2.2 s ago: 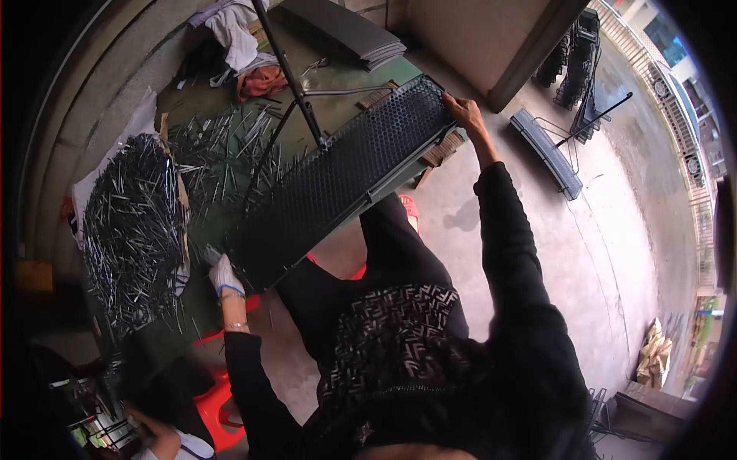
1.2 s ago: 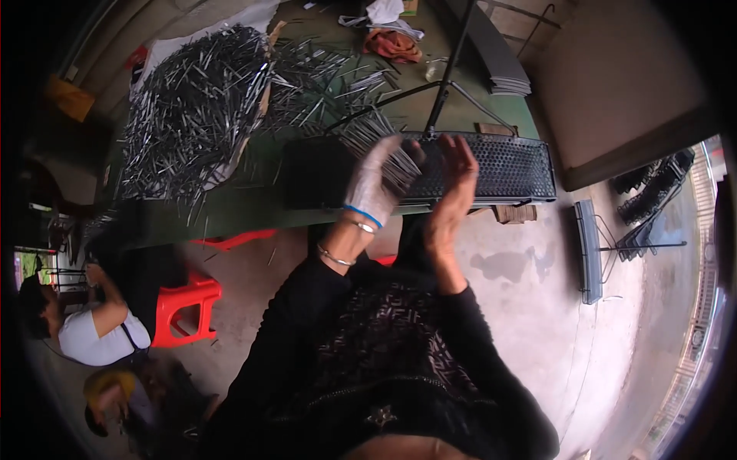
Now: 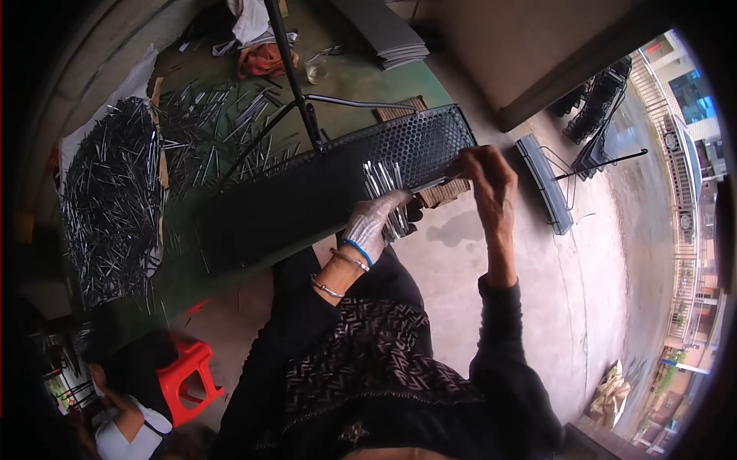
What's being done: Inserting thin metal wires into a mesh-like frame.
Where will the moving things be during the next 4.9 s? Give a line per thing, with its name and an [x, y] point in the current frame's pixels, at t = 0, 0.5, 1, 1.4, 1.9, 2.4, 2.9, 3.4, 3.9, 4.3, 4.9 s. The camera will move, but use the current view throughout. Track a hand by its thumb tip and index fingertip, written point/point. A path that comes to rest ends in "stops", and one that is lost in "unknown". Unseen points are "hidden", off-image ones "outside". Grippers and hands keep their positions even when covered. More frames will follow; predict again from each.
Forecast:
bundle of thin metal wires: [388, 198] [396, 193] [401, 190] [405, 191] [411, 187] [410, 183] [408, 179] [408, 180] [404, 180] [409, 185] [409, 186]
thin metal wire: [431, 183] [470, 110] [461, 108] [462, 106] hidden hidden hidden hidden hidden hidden hidden
thin metal wire: hidden hidden hidden hidden hidden hidden hidden hidden [443, 158] [466, 109] [463, 112]
left hand: [404, 193]/[411, 196] [410, 188]/[419, 193] [414, 185]/[421, 188] [419, 184]/[425, 189] [423, 180]/[430, 184] [426, 178]/[431, 181] [425, 174]/[426, 187] [427, 178]/[418, 193] [418, 174]/[425, 177] [423, 181]/[425, 182] [425, 182]/[430, 183]
right hand: [470, 155]/[464, 155] [491, 108]/[490, 107] [474, 104]/[474, 104] [474, 96]/[473, 98] [469, 102]/[469, 102] [430, 168]/[430, 165] [440, 153]/[434, 150] [440, 160]/[435, 158] [474, 135]/[467, 135] [489, 101]/[486, 96] [485, 103]/[483, 101]

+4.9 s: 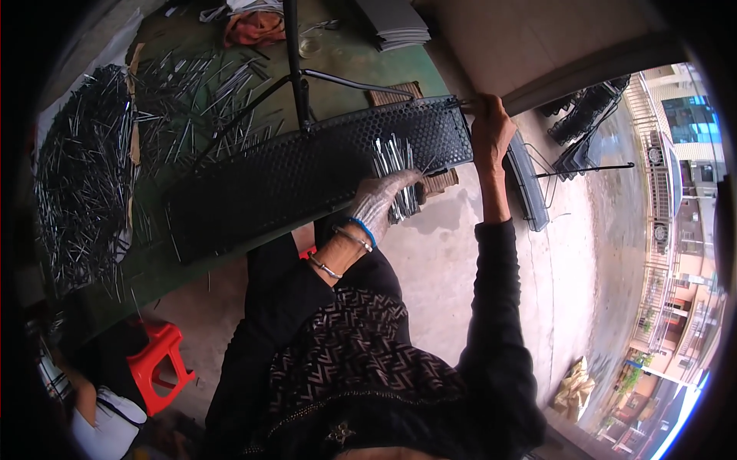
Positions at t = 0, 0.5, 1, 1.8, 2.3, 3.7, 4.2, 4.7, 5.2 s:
left hand: [415, 174]/[419, 175] [417, 175]/[422, 173] [417, 172]/[422, 173] [424, 178]/[424, 182] [416, 175]/[415, 181] [420, 178]/[427, 184] [423, 179]/[430, 185] [422, 180]/[428, 185] [428, 189]/[424, 190]
right hand: [484, 98]/[482, 96] [471, 94]/[465, 88] [436, 156]/[428, 146] [441, 165]/[435, 165] [445, 162]/[439, 163] [485, 96]/[483, 95] [473, 99]/[470, 96] [455, 133]/[452, 126] [439, 164]/[434, 160]

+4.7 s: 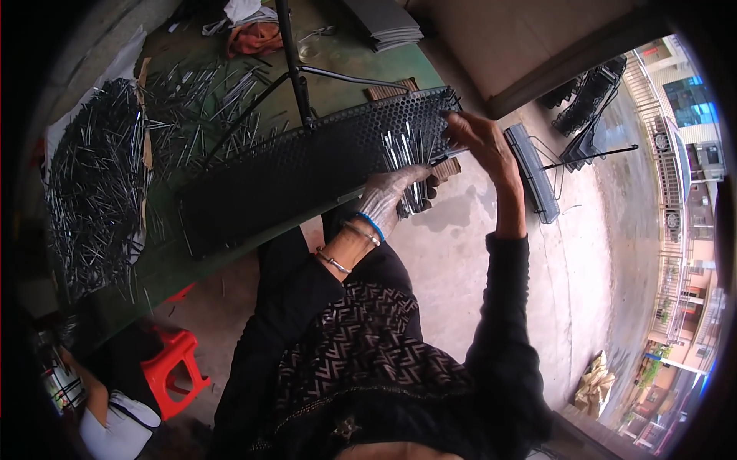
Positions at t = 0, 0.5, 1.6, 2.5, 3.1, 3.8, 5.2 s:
thin metal wire: hidden hidden hidden [431, 176] [460, 91] [459, 93] hidden
right hand: [454, 120]/[451, 115] [440, 149]/[435, 148] [438, 148]/[435, 151] [447, 143]/[443, 147] [485, 87]/[480, 84] [481, 84]/[481, 83] [460, 86]/[460, 83]

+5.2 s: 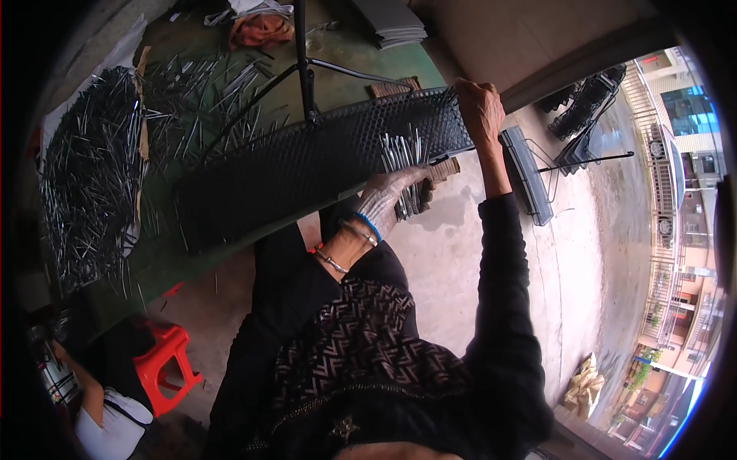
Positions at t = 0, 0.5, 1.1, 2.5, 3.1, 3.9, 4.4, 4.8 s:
bundle of thin metal wires: [405, 171] [405, 173] [406, 178] [404, 178] [405, 182] [399, 172] [404, 177] [392, 178]
right hand: [460, 86]/[460, 83] [434, 146]/[433, 150] [494, 104]/[493, 102] [437, 160]/[434, 160] [473, 88]/[471, 88] [446, 95]/[449, 93] [438, 141]/[431, 144] [475, 116]/[470, 113]

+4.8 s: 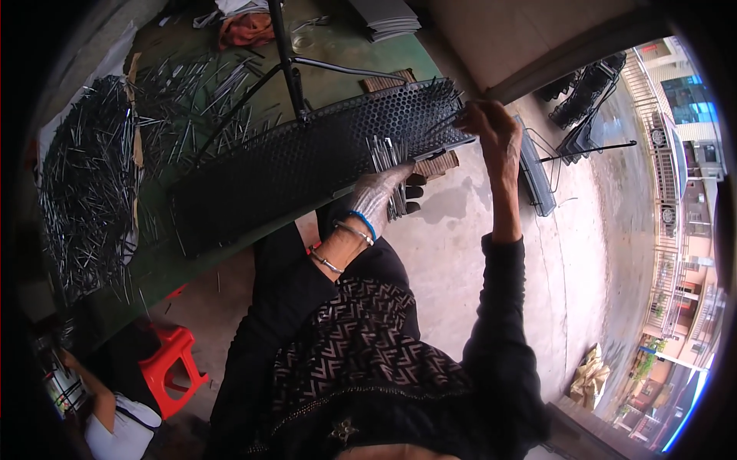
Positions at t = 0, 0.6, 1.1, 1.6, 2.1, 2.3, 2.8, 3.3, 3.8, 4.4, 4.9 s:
bundle of thin metal wires: [389, 175] [402, 177] [400, 176] [401, 175] [402, 177] [407, 177] stops
thin metal wire: [439, 127] [458, 91] hidden hidden hidden hidden hidden hidden hidden hidden hidden
left hand: [409, 164]/[415, 168] [421, 166]/[429, 170] [417, 165]/[425, 169] [421, 163]/[427, 166] [422, 167]/[428, 174] [425, 169]/[431, 174] [423, 170]/[429, 171] [423, 172]/[428, 174] [422, 166]/[429, 169] [428, 171]/[432, 178] [422, 169]/[429, 171]
right hand: [473, 108]/[468, 106] [480, 86]/[475, 82] [463, 87]/[460, 83] [451, 108]/[455, 97] [437, 153]/[432, 151] [441, 153]/[436, 154] [488, 90]/[484, 87] [481, 89]/[475, 84] [464, 96]/[468, 94] [440, 156]/[436, 155] [498, 99]/[495, 98]

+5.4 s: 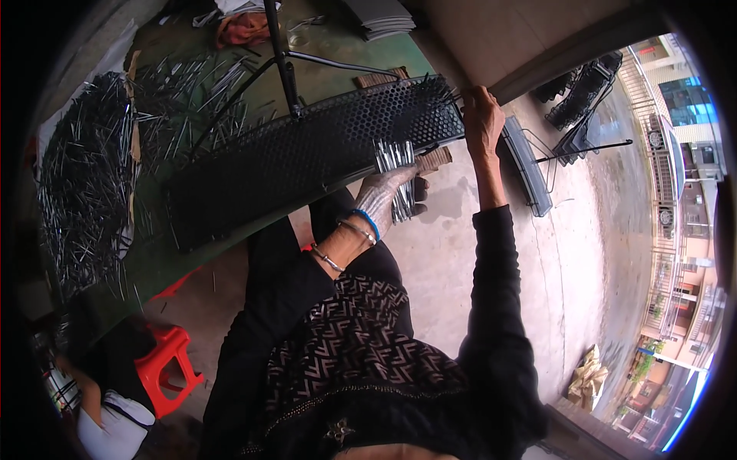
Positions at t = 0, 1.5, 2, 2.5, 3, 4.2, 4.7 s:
right hand: [469, 91]/[469, 91] [482, 93]/[479, 93] [474, 87]/[472, 87] [458, 85]/[453, 81] [439, 113]/[438, 112] [483, 96]/[483, 95] [475, 96]/[469, 94]

